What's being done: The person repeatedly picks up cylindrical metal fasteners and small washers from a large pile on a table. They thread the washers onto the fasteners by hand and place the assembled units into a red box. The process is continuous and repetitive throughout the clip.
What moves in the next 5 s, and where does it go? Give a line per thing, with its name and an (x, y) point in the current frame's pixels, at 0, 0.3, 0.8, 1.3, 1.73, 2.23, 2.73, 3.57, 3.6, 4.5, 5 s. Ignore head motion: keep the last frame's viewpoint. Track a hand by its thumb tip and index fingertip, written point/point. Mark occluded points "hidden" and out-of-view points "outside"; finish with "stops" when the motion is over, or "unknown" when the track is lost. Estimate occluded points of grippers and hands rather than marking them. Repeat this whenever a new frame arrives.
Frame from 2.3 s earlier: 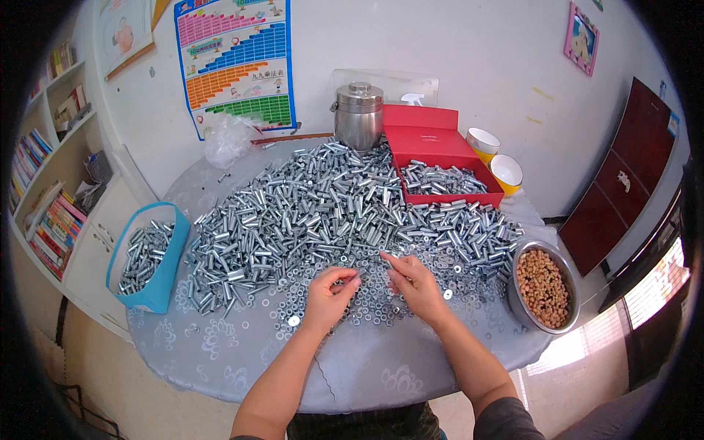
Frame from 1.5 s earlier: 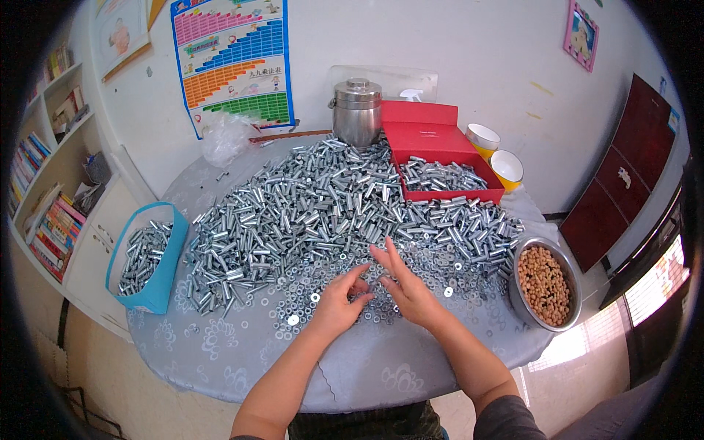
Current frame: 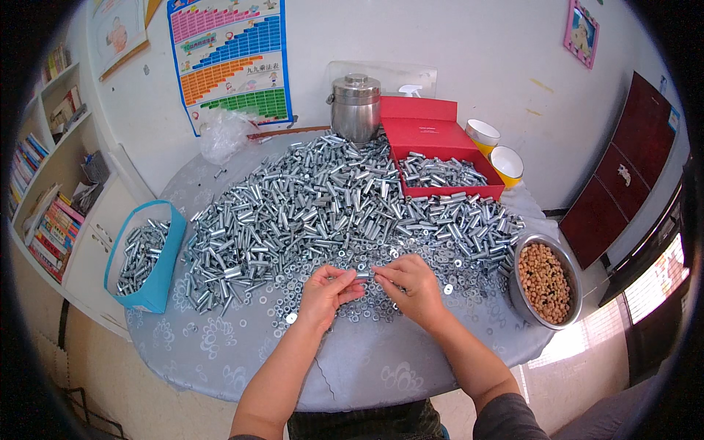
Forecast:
silver sleeve anchor bolt: (362, 275) (371, 276) (364, 270) (367, 273) (369, 278) (361, 272) (367, 274) (359, 268) (360, 268) (367, 271) (423, 194)
left hand: (349, 273)/(347, 275) (357, 278)/(360, 276) (350, 273)/(352, 271) (351, 274)/(353, 274) (353, 276)/(355, 276) (347, 272)/(350, 273) (350, 275)/(352, 276) (345, 270)/(346, 271) (346, 270)/(346, 271) (350, 272)/(351, 271) (339, 263)/(344, 260)
right hand: (384, 280)/(379, 269) (388, 277)/(381, 264) (400, 290)/(403, 286) (390, 272)/(390, 268) (381, 280)/(383, 268) (381, 284)/(384, 278) (383, 277)/(384, 268) (393, 267)/(382, 274) (395, 265)/(381, 273) (392, 266)/(382, 260) (427, 201)/(427, 194)

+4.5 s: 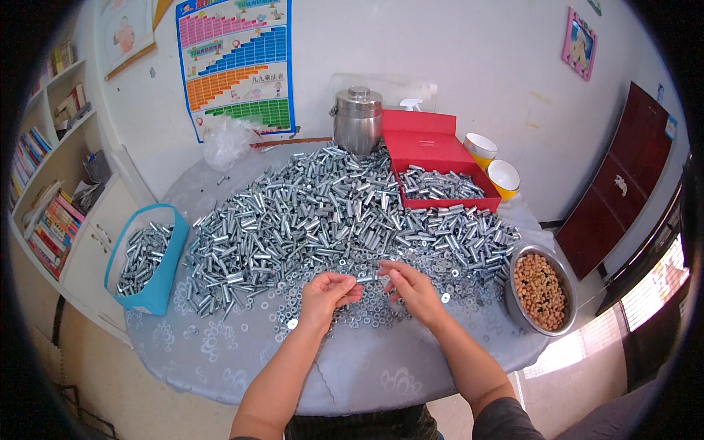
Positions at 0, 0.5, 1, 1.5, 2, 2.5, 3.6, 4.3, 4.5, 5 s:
silver sleeve anchor bolt: (366, 279) (421, 206) hidden hidden hidden hidden hidden hidden hidden hidden
silver sleeve anchor bolt: hidden hidden hidden (379, 225) (366, 275) (389, 259) (352, 276) (352, 278) (353, 278) (358, 281)
left hand: (350, 280)/(351, 279) (339, 271)/(344, 268) (330, 271)/(335, 268) (336, 272)/(341, 269) (361, 283)/(362, 275) (353, 281)/(355, 280) (341, 274)/(349, 273) (341, 275)/(350, 275) stops
right hand: (391, 275)/(381, 269) (425, 212)/(425, 206) (404, 245)/(407, 241) (385, 226)/(386, 220) (372, 267)/(379, 259) (396, 260)/(389, 255) (392, 282)/(393, 275) (393, 290)/(395, 285) (394, 291)/(397, 284) (384, 287)/(379, 277)

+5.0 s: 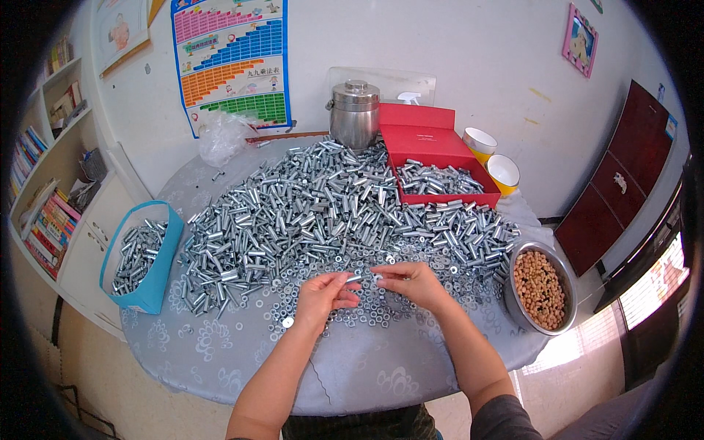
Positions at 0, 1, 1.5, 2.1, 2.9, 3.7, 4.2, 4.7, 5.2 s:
right hand: (381, 284)/(376, 274) (382, 283)/(381, 273) (391, 294)/(398, 289) (376, 289)/(376, 279) (383, 291)/(389, 287) (391, 303)/(392, 296) (381, 280)/(380, 274) (377, 287)/(377, 276) (388, 302)/(383, 293)

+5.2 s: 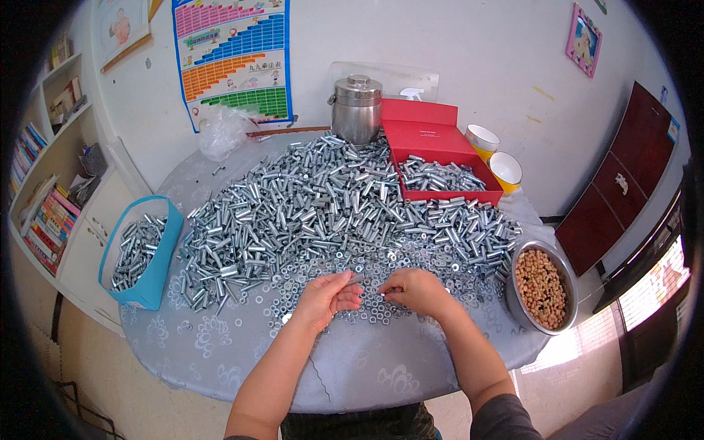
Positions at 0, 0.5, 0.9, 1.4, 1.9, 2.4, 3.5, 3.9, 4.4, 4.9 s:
left hand: (345, 273)/(355, 279) (346, 274)/(356, 281) (350, 276)/(358, 282) (342, 271)/(350, 276) (348, 273)/(357, 277) (327, 260)/(337, 260) (329, 263)/(335, 260) (332, 264)/(338, 261) (334, 265)/(339, 262) (361, 284)/(358, 279)
right hand: (388, 299)/(384, 290) (382, 281)/(382, 270) (379, 282)/(381, 280) (383, 269)/(374, 275) (378, 275)/(372, 270) (437, 187)/(435, 186) (378, 237)/(388, 226) (382, 244)/(386, 227) (375, 246)/(375, 240) (369, 284)/(368, 275)

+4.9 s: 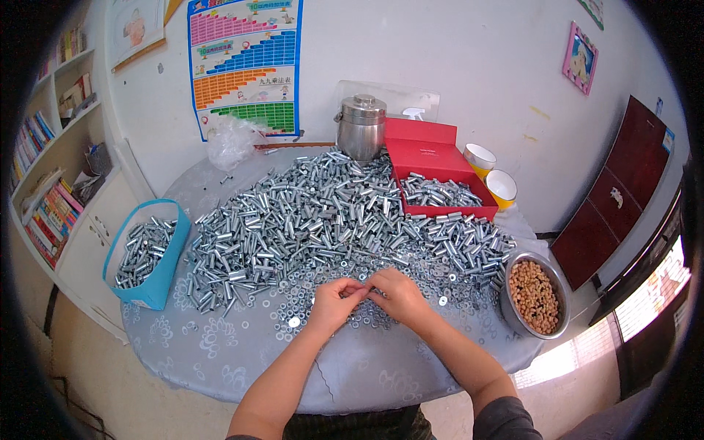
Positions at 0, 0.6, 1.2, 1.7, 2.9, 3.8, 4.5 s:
silver sleeve anchor bolt: (383, 262) (389, 276) (378, 290) (357, 278) (370, 289) (362, 284) (370, 289)
left hand: (364, 292)/(362, 287) (354, 285)/(355, 283) (366, 289)/(370, 288) (347, 277)/(352, 278) (360, 286)/(364, 293) (352, 281)/(357, 286) (359, 285)/(362, 291)
right hand: (372, 292)/(372, 283) (398, 275)/(402, 259) (378, 295)/(380, 274) (391, 300)/(387, 294) (387, 286)/(383, 280) (391, 302)/(392, 299) (385, 289)/(383, 282)

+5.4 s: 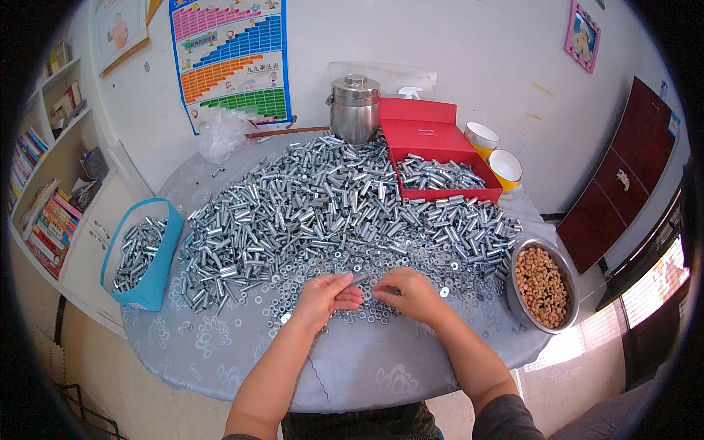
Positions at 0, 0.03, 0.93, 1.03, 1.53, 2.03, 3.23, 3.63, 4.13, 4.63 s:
silver sleeve anchor bolt: (359, 279) (358, 279) (361, 284) (361, 284) (360, 282) (365, 280) (367, 282) (441, 194) hidden hidden
left hand: (348, 276)/(354, 282) (347, 276)/(353, 281) (350, 277)/(355, 286) (350, 277)/(355, 285) (349, 276)/(354, 284) (350, 275)/(356, 285) (358, 277)/(364, 278) (334, 260)/(346, 263) (314, 257)/(320, 258) (307, 259)/(309, 256)
right hand: (379, 295)/(379, 287) (378, 297)/(380, 290) (380, 288)/(378, 277) (379, 290)/(379, 279) (377, 289)/(379, 277) (387, 272)/(383, 281) (378, 283)/(373, 277) (445, 191)/(442, 191) (392, 254)/(396, 245) (370, 245)/(370, 238)

